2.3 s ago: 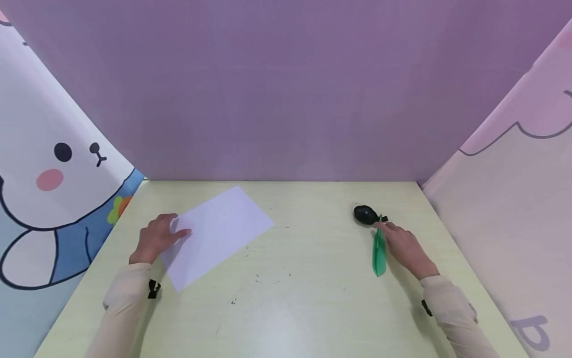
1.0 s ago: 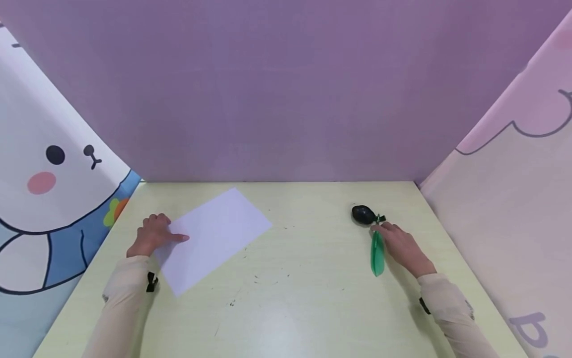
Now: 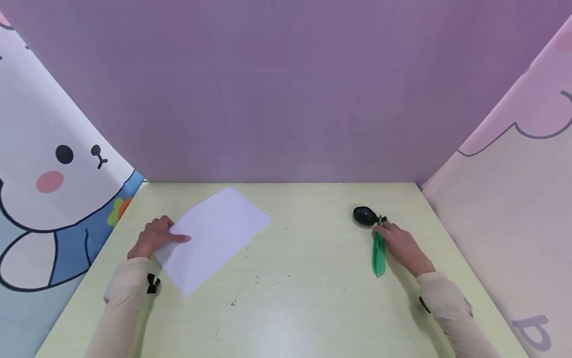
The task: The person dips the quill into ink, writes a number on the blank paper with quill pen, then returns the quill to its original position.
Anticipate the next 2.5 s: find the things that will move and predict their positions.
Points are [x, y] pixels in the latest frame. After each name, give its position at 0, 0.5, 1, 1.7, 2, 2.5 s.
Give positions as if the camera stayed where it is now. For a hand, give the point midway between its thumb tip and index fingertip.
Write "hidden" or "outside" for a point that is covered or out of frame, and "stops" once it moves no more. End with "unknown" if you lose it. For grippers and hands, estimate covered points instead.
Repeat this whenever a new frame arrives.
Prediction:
green feather quill pen: [379, 248] [374, 246] [374, 244] [370, 236] [370, 231] [374, 221]

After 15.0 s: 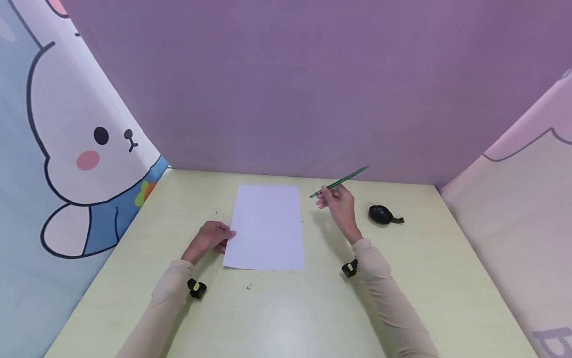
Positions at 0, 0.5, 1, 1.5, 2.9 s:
green feather quill pen: [339, 182] [326, 184] [320, 184] [313, 190] [300, 187]
right hand: [321, 189] [310, 193] [304, 195] [298, 200] [287, 197]

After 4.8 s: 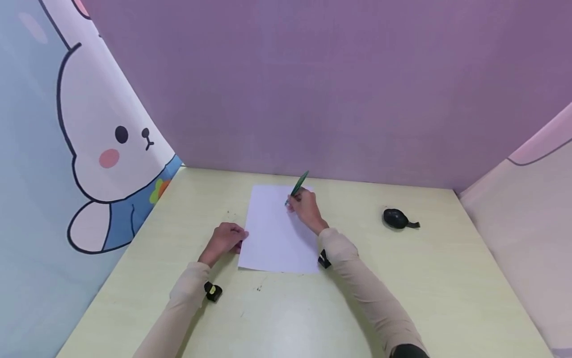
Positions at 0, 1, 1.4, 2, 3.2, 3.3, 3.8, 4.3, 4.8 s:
green feather quill pen: [297, 188] [293, 190] [291, 191] [290, 194] [290, 201] stops
right hand: [286, 198] [282, 201] [280, 203] [279, 207] [278, 214] [278, 214] [280, 216] stops

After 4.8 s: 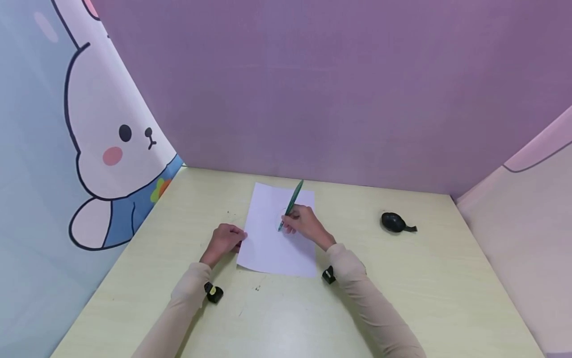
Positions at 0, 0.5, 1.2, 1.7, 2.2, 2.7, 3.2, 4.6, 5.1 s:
right hand: [281, 220] [284, 221] [286, 220] [287, 219] [288, 218] [291, 216] [293, 213] [289, 208] [287, 210]

